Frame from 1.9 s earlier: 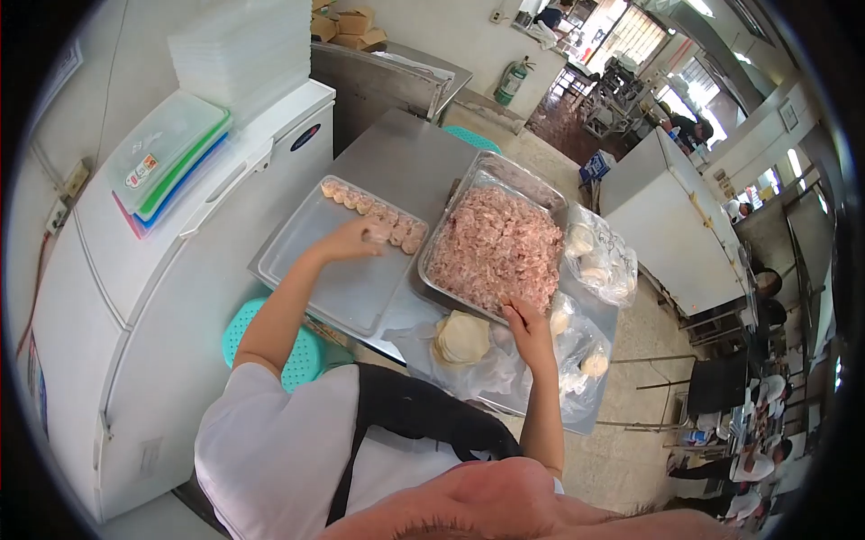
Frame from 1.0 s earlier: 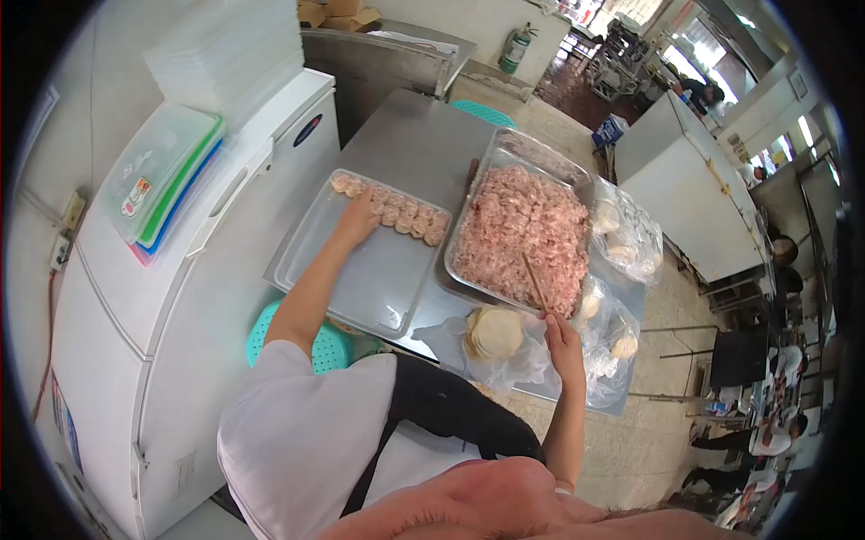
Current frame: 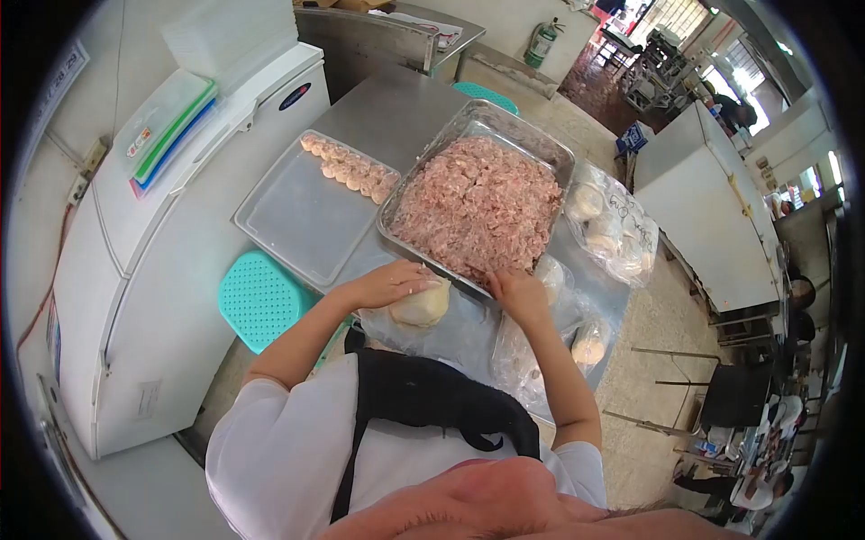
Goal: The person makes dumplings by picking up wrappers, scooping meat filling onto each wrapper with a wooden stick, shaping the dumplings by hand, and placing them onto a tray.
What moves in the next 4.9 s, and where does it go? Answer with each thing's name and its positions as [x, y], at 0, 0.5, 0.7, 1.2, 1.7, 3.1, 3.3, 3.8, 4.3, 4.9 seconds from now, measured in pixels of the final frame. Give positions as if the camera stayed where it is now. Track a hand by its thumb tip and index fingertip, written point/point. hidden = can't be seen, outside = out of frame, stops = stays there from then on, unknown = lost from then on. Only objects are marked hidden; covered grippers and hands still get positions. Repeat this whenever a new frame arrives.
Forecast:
wooden stick: [489, 273] [497, 244] [469, 224] [467, 231] [469, 248] [495, 258] [519, 259] [469, 245] [392, 224] [436, 235]
round dumpling wrapper: [423, 300] [433, 219] [453, 198] [449, 205] [440, 196] [448, 231] [451, 232] [443, 216] [378, 200] [311, 165]
left hand: [424, 289]/[433, 280] [424, 200]/[435, 198] [424, 161]/[452, 163] [439, 174]/[452, 176] [416, 153]/[447, 166] [463, 248]/[459, 226] [468, 250]/[469, 220] [444, 240]/[445, 219] [374, 218]/[387, 194] [311, 180]/[319, 157]
right hand: [491, 271]/[502, 277] [497, 241]/[486, 251] [475, 237]/[468, 236] [476, 240]/[481, 230] [483, 262]/[486, 252] [514, 274]/[516, 263] [532, 282]/[531, 271] [493, 263]/[493, 252] [418, 244]/[425, 230] [430, 237]/[431, 230]

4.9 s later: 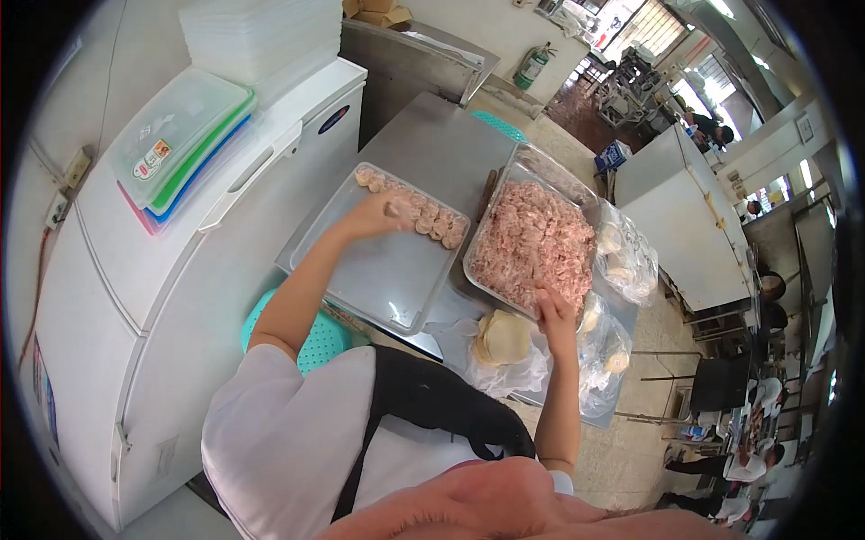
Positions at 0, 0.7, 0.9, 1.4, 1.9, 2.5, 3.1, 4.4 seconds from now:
wooden stick: [539, 289] [562, 296] [570, 289] [602, 320] [579, 330] [559, 317] [570, 284] [593, 280]
round dumpling wrapper: [399, 211] [379, 201] stops
round dumpling wrapper: [506, 337] [506, 337] [506, 337] [506, 337] [513, 338] [502, 277] [524, 234] [550, 257]
left hand: [409, 230]/[409, 203] [380, 204]/[382, 170] [372, 207]/[388, 172] [493, 275]/[506, 255] [523, 344]/[521, 334] [510, 266]/[509, 258] [513, 204]/[534, 209] [565, 257]/[564, 242]
right hand: [537, 292]/[531, 283] [567, 312]/[557, 310] [574, 315]/[564, 321] [614, 320]/[620, 322] [586, 330]/[592, 336] [570, 315]/[568, 323] [572, 284]/[570, 275] [600, 301]/[594, 298]

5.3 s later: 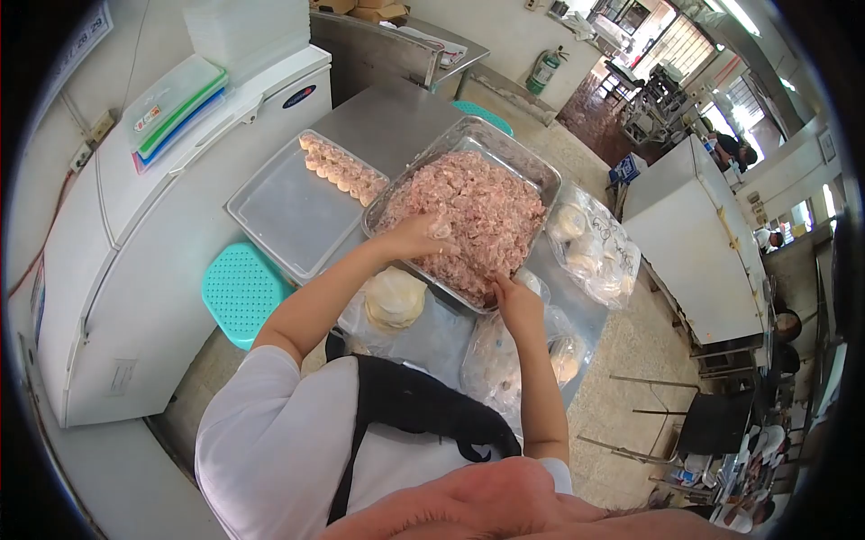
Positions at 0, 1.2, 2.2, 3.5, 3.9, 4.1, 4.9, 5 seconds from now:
wooden stick: [477, 270] [418, 239] [443, 242] hidden hidden [453, 283] [449, 233] [447, 237]
round dumpling wrapper: [439, 229] [401, 218] [303, 152] [305, 158] stops
round dumpling wrapper: [395, 297] [395, 297] [395, 297] [397, 295] [381, 249] [364, 239] [430, 207] [428, 199]
left hand: [446, 247]/[446, 223] [400, 236]/[414, 212] [302, 156]/[303, 127] [396, 276]/[401, 274] [374, 232]/[379, 228] [358, 226]/[361, 218] [405, 168]/[433, 174] [404, 161]/[435, 166]
right hand: [496, 282]/[499, 275] [442, 266]/[447, 253] [438, 254]/[444, 253] [475, 281]/[488, 287] [470, 278]/[480, 285] [458, 284]/[468, 292] [453, 243]/[447, 244] [453, 246]/[451, 240]

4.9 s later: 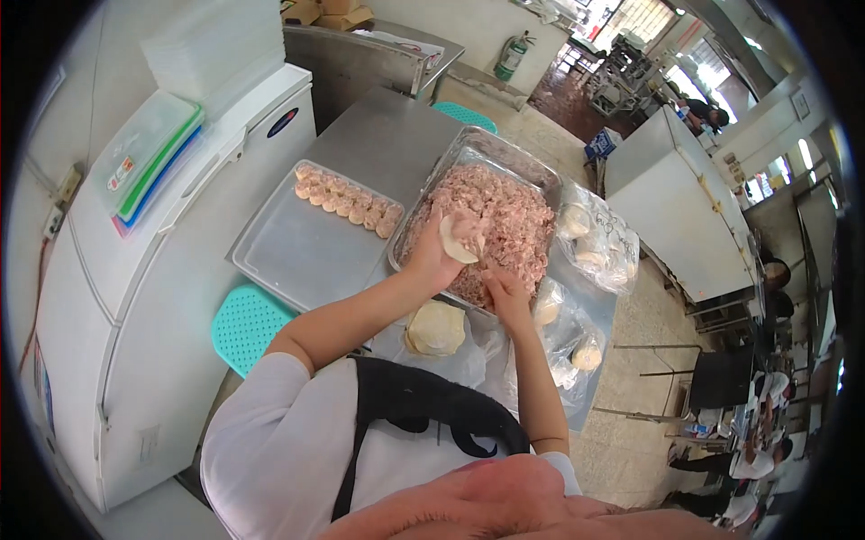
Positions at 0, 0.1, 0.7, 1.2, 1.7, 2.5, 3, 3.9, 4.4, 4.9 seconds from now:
wooden stick: [482, 261] [482, 266] [498, 290] [498, 283] [523, 286] [534, 292] [498, 292] [466, 287] [466, 287] [548, 308]
round dumpling wrapper: [461, 238] [457, 230] [445, 247] [462, 251] [494, 269] [483, 276] [465, 267] [279, 187] [288, 181] [303, 187]
left hand: [435, 204]/[463, 206] [432, 195]/[463, 197] [436, 221]/[448, 221] [446, 206]/[469, 214] [504, 282]/[515, 247] [495, 284]/[493, 260] [472, 284]/[478, 256] [286, 195]/[282, 173] [286, 180]/[291, 166] [343, 196]/[345, 180]
right hand: [490, 271]/[481, 271] [491, 274]/[486, 267] [504, 301]/[505, 293] [513, 298]/[516, 281] [546, 307]/[535, 303] [548, 312]/[546, 298] [525, 307]/[525, 296] [469, 303]/[470, 296] [470, 315]/[471, 304] [571, 306]/[581, 315]

